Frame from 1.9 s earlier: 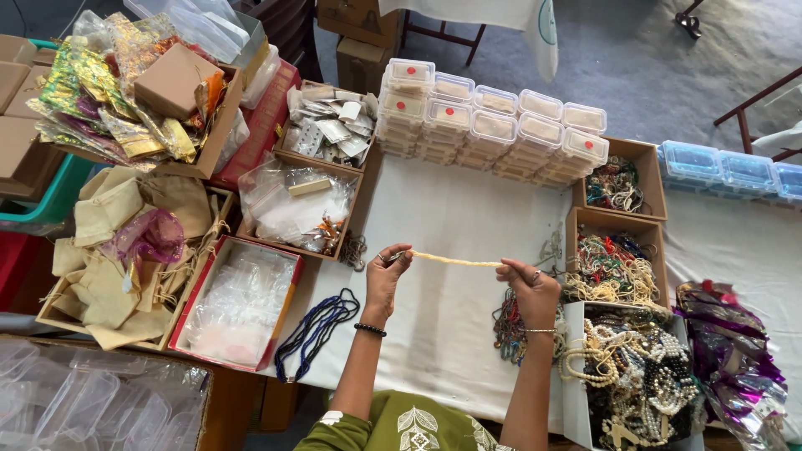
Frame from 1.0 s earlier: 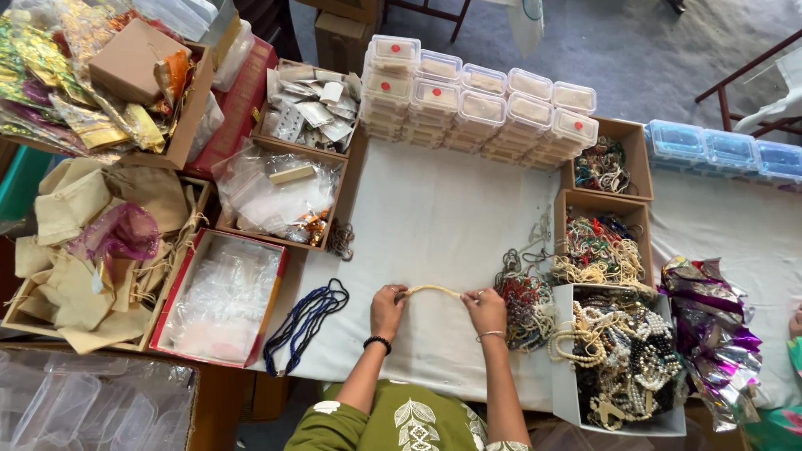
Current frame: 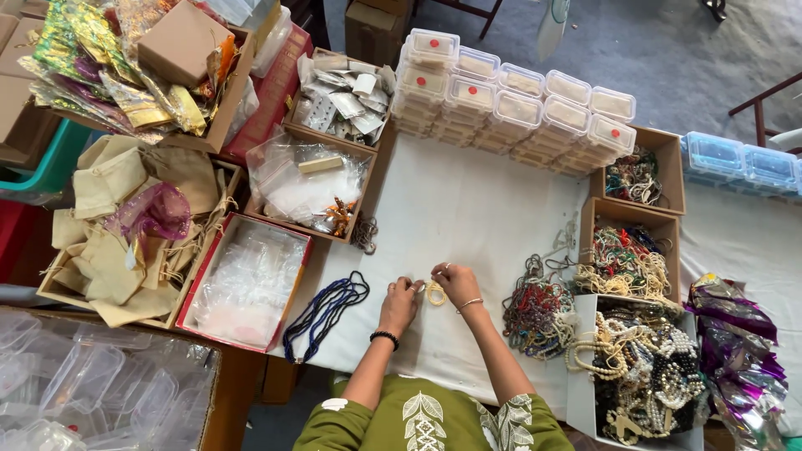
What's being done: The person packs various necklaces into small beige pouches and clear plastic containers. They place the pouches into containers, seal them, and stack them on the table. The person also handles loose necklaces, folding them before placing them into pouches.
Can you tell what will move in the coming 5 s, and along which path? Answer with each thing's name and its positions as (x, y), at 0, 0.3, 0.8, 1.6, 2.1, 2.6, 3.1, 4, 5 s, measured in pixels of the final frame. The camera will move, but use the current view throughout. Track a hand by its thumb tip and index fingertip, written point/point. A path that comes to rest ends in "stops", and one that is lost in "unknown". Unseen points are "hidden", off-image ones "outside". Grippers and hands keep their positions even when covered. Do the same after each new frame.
left hand: (412, 301)/(422, 282) (414, 301)/(425, 279) (414, 306)/(422, 286) (418, 306)/(422, 287) (419, 308)/(420, 284) (417, 304)/(423, 299) (402, 306)/(403, 299) (260, 254)/(245, 243) (400, 271)/(394, 274)
right hand: (433, 276)/(433, 269) (438, 280)/(436, 273) (446, 288)/(446, 282) (432, 286)/(443, 289) (438, 288)/(452, 290) (424, 304)/(421, 286) (432, 305)/(428, 290) (434, 306)/(430, 292) (404, 270)/(410, 268)

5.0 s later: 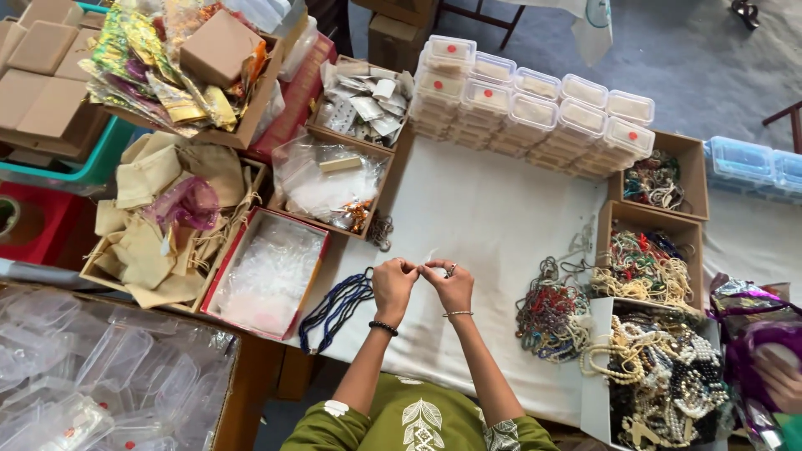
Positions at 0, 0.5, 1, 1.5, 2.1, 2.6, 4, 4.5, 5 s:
cream bead necklace: hidden hidden hidden hidden (463, 309) (466, 309) (476, 288) (468, 280) (465, 283)
small clear plastic bag: (424, 264) (433, 271) (434, 274) (440, 276) (437, 269) (449, 277) (453, 289) stops
left hand: (418, 267)/(412, 270) (437, 278)/(427, 277) (433, 273)/(426, 273) (434, 280)/(430, 273) (430, 270)/(424, 245) (433, 306)/(454, 264) (460, 308)/(453, 273) (465, 306)/(458, 272) (461, 299)/(457, 272)
right hand: (422, 267)/(428, 265) (437, 269)/(438, 269) (438, 277)/(436, 279) (442, 275)/(446, 268) (449, 285)/(443, 286) (448, 282)/(443, 286) (495, 251)/(485, 262) (492, 253)/(483, 248) (482, 254)/(467, 242)

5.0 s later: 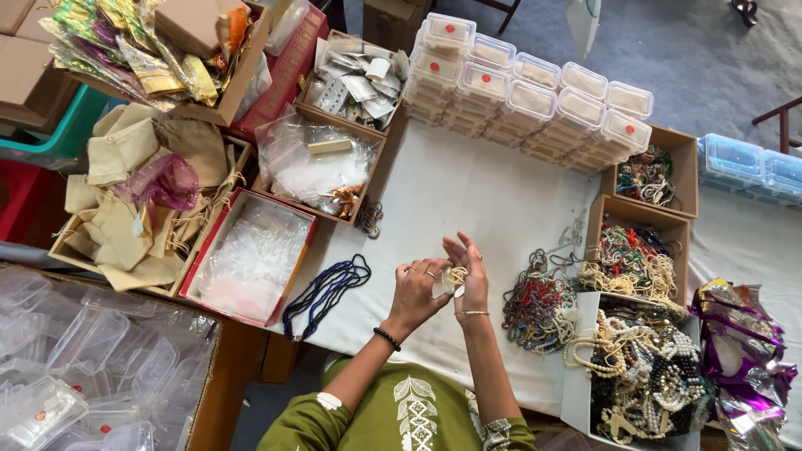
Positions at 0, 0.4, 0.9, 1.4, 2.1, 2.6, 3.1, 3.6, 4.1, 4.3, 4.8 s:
cream bead necklace: (456, 276) (441, 273) (432, 280) (433, 282) (442, 290) (428, 282) (432, 297) (433, 293) (429, 295) (431, 290) (436, 279)
small clear plastic bag: (445, 284) (433, 276) (432, 281) (433, 282) (443, 289) (434, 283) (434, 294) (434, 288) (427, 290) (427, 281) (415, 267)
left hand: (451, 291)/(448, 264) (435, 291)/(433, 262) (436, 293)/(436, 265) (439, 297)/(438, 267) (444, 302)/(450, 278) (432, 282)/(433, 276) (432, 284)/(430, 270) (429, 278)/(431, 269) (422, 278)/(429, 275) (420, 282)/(425, 272) (418, 296)/(419, 262)
right hand: (474, 246)/(459, 233) (456, 277)/(450, 265) (444, 279)/(451, 265) (443, 281)/(448, 266) (443, 289)/(441, 270) (450, 282)/(445, 281) (448, 286)/(444, 282) (452, 287)/(449, 276) (446, 288)/(438, 281) (446, 286)/(438, 278) (427, 278)/(429, 267)

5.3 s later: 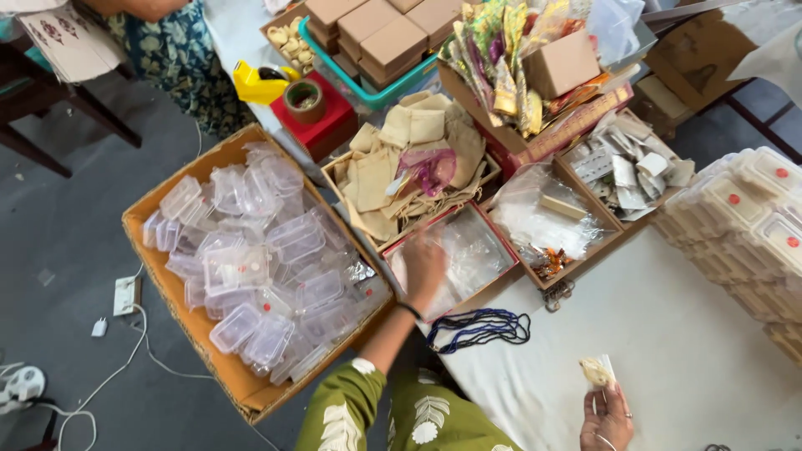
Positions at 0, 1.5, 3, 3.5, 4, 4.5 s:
cream bead necklace: (594, 371) (623, 417) hidden hidden hidden hidden
small clear plastic bag: (598, 371) (626, 418) hidden hidden hidden hidden
beige drawstring pouch: hidden (539, 286) (568, 375) (652, 428) (589, 382) (564, 378)
left hand: (438, 250)/(440, 224) (515, 306)/(527, 300) (610, 420)/(609, 414) (563, 359)/(558, 358) (572, 391)/(568, 388) (544, 365)/(539, 354)
right hand: (613, 387)/(614, 380) (643, 442)/(643, 436) (590, 407)/(602, 405) (633, 419)/(629, 404) (587, 407)/(600, 399) (584, 411)/(583, 409)

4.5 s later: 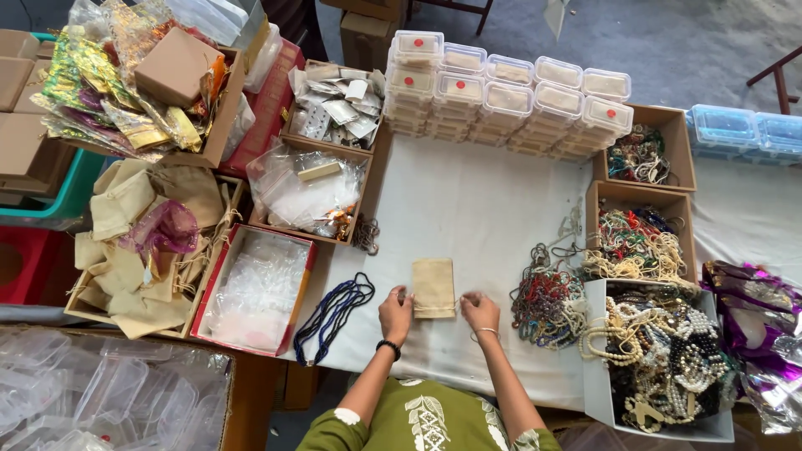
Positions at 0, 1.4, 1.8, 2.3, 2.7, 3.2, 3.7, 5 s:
beige drawstring pouch: (434, 288) (433, 281) (434, 278) (432, 276) (436, 283) (447, 288) (450, 295) (461, 298)
left hand: (411, 293)/(405, 287) (422, 313)/(426, 303) (420, 290)/(424, 285) (418, 294)/(422, 285) (421, 282)/(417, 276) (437, 286)/(432, 285) (278, 366)/(288, 383) (165, 357)/(164, 349)
right hand: (463, 299)/(463, 297) (448, 319)/(441, 304) (448, 290)/(444, 278) (452, 290)/(449, 283) (451, 279)/(460, 274) (445, 303)/(443, 291) (457, 298)/(459, 290) (467, 297)/(468, 287)

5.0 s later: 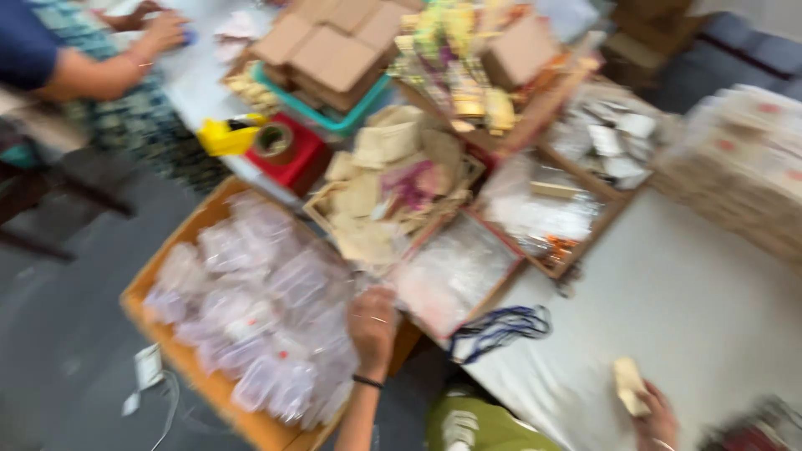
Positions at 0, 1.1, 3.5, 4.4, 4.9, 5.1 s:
beige drawstring pouch: (630, 386) (617, 343) outside outside stops
clear plastic container with red sticker: (372, 283) (591, 377) outside outside stops
left hand: (385, 300)/(386, 293) (592, 350)/(608, 353) unknown
right hand: (643, 390)/(643, 379) (627, 355)/(637, 354) outside outside outside outside

